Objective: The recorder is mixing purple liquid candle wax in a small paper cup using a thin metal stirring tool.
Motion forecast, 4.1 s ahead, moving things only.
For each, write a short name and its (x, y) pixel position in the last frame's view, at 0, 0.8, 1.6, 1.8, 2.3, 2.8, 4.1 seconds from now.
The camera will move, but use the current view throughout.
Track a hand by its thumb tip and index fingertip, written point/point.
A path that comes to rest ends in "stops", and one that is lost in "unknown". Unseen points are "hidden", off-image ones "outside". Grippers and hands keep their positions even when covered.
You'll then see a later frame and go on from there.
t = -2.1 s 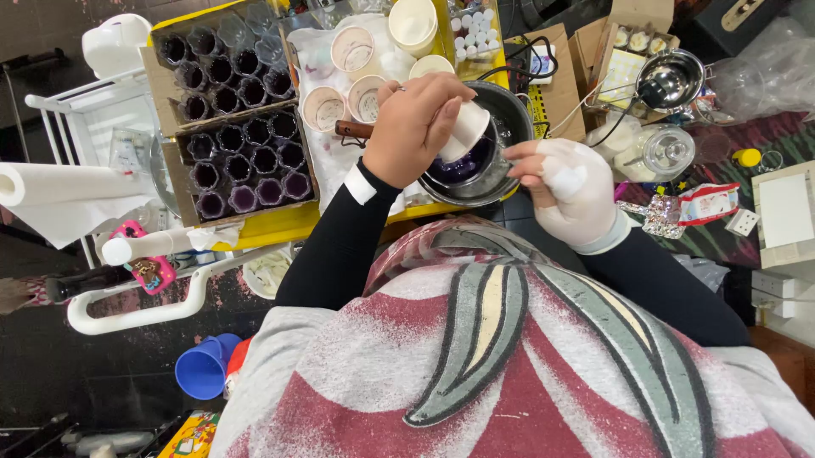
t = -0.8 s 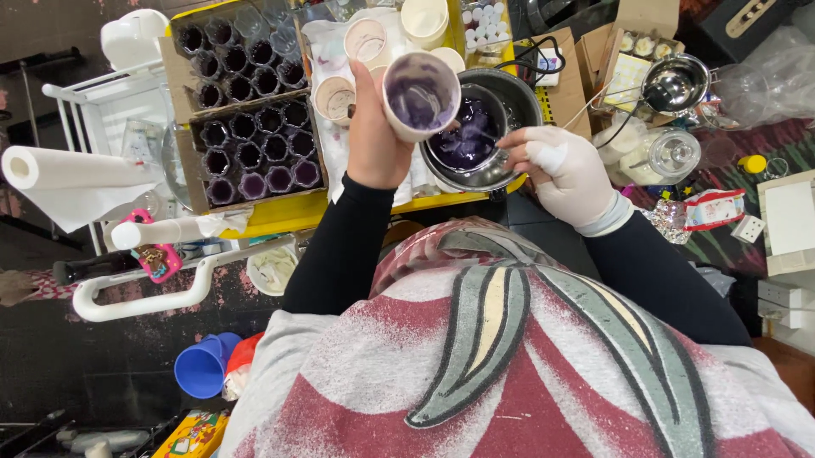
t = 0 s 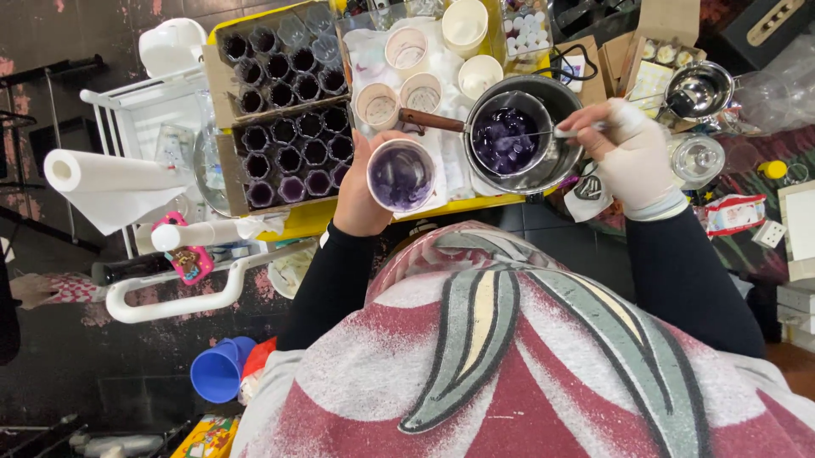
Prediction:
paper cup with purple wax: (400, 174) (421, 188) (416, 183) (415, 179) (410, 173) stops
white-handled metal stirring tool: (550, 132) (613, 111) (570, 131) (557, 129) (560, 134) (541, 141) (506, 155)
left hand: (354, 133)/(409, 145) (384, 140)/(438, 136) (375, 135)/(433, 129) (376, 133)/(429, 127) (375, 130)/(422, 123) (378, 128)/(426, 123) (379, 131)/(418, 120)
right hand: (578, 130)/(579, 126) (656, 107)/(673, 85) (601, 129)/(615, 116) (584, 115)/(590, 100) (581, 105)/(577, 94) (551, 146)/(550, 131) (528, 164)/(519, 155)

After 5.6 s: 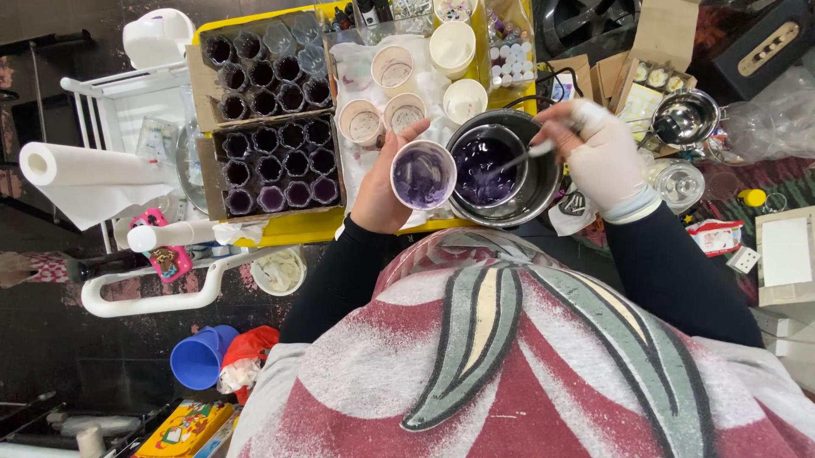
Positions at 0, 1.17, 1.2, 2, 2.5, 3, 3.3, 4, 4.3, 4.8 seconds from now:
white-handled metal stirring tool: (526, 155) (531, 148) (529, 152) (525, 145) (524, 139) (524, 143) (528, 139) (508, 130) (515, 142) (518, 146)
right hand: (547, 126)/(539, 122) (550, 134)/(544, 126) (549, 137)/(543, 128) (550, 139)/(547, 112) (547, 130)/(540, 119) (547, 130)/(543, 114) (542, 109)/(556, 90) (527, 102)/(517, 101) (527, 113)/(517, 114) (530, 117)/(522, 119)

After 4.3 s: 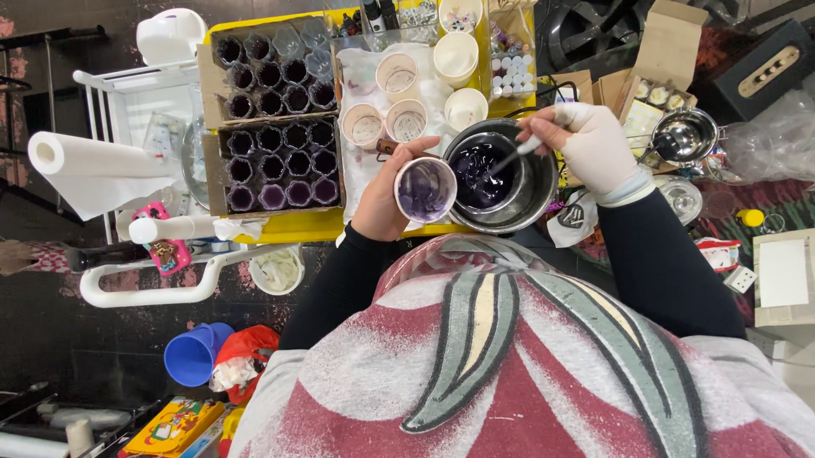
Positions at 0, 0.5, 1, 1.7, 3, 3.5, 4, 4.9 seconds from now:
white-handled metal stirring tool: (520, 151) (522, 155) (521, 146) (534, 142) (523, 140) (526, 136) (535, 140) (545, 140)
right hand: (533, 123)/(523, 124) (535, 128)/(527, 129) (542, 119)/(531, 119) (563, 131)/(557, 126) (544, 120)/(538, 118) (549, 121)/(544, 119) (560, 124)/(555, 122) (573, 111)/(575, 99)

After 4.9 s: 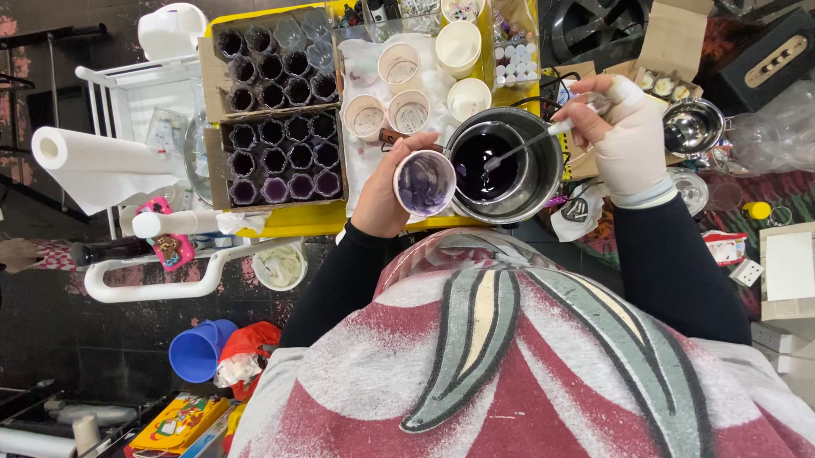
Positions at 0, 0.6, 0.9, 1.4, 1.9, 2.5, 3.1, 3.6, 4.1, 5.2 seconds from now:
paper cup with purple wax: (424, 182) (437, 155) (457, 144) (460, 165) (464, 175) (471, 173) (466, 172) (466, 173) (469, 172) (465, 155)
white-handled metal stirring tool: (544, 135) (554, 156) (552, 167) (500, 201) (512, 161) (497, 184) (471, 194) (483, 188) stops
left hand: (399, 143)/(433, 139) (415, 134)/(432, 119) (422, 110)/(457, 118) (437, 127)/(475, 146) (435, 143)/(461, 140) (442, 136)/(471, 138) (433, 137)/(463, 138) (434, 139)/(461, 139) (450, 141)/(473, 141) (424, 133)/(450, 131)
right hand: (572, 104)/(574, 92) (611, 175)/(588, 172) (617, 227)/(602, 201) (540, 303)/(536, 256) (554, 174)/(548, 181) (511, 251)/(519, 229) (480, 288)/(491, 251) (482, 241)/(500, 218) (479, 284)/(494, 250) (483, 278)/(482, 250)

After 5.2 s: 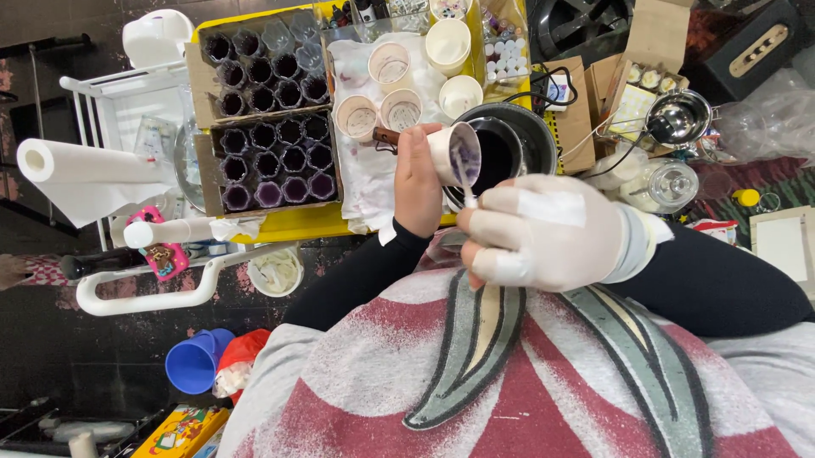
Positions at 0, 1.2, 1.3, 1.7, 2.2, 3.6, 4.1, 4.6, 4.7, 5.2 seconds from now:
paper cup with purple wax: (455, 154) (454, 177) (455, 181) (448, 183) (439, 176) (457, 180) (450, 178) (436, 173) (434, 172) (432, 166)
white-handled metal stirring tool: (467, 190) (478, 191) (477, 193) (503, 198) (507, 167) (511, 152) (516, 144) (513, 152) (511, 153) (502, 154)
left hand: (413, 133)/(439, 130) (422, 130)/(458, 142) (428, 132)/(466, 147) (425, 133)/(461, 147) (414, 136)/(437, 145) (427, 141)/(454, 145) (411, 141)/(441, 144) (390, 147)/(421, 137) (386, 151)/(418, 141) (379, 162)/(409, 139)
right hand: (475, 277)/(472, 248) (529, 279)/(530, 238) (527, 279)/(522, 241) (549, 275)/(548, 242) (583, 191)/(553, 189) (548, 121)/(544, 143) (581, 85)/(554, 117) (586, 104)/(558, 127) (586, 107)/(557, 129) (574, 111)/(547, 132)

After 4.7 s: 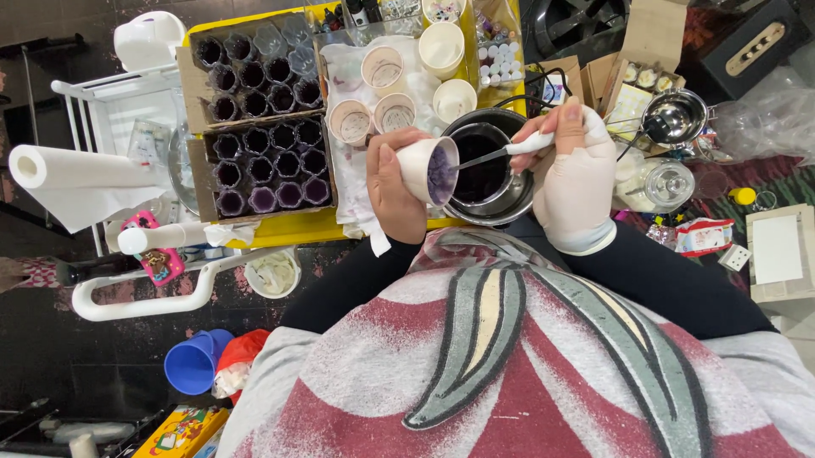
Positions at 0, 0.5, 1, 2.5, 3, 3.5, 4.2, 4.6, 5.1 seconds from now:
paper cup with purple wax: (429, 170) (427, 165) (428, 166) (429, 160) (406, 143) (402, 162) (401, 164) (403, 167) (407, 168)
white-handled metal stirring tool: (506, 151) (497, 152) (504, 163) (526, 144) (523, 161) (502, 156) (510, 158) (519, 141) (519, 137)
left hand: (381, 151)/(413, 140) (374, 161)/(404, 138) (373, 146)/(408, 135) (375, 136)/(412, 126) (350, 136)/(385, 117) (347, 155)/(381, 139) (348, 155)/(380, 141) (349, 157)/(383, 142) (355, 155)/(391, 143)
right hand: (579, 105)/(551, 127) (567, 109)/(541, 130) (585, 185)/(558, 178) (625, 110)/(579, 134) (571, 147)/(552, 160) (526, 151)/(522, 160) (540, 129)/(528, 144) (554, 102)/(538, 120) (555, 99)/(539, 115)

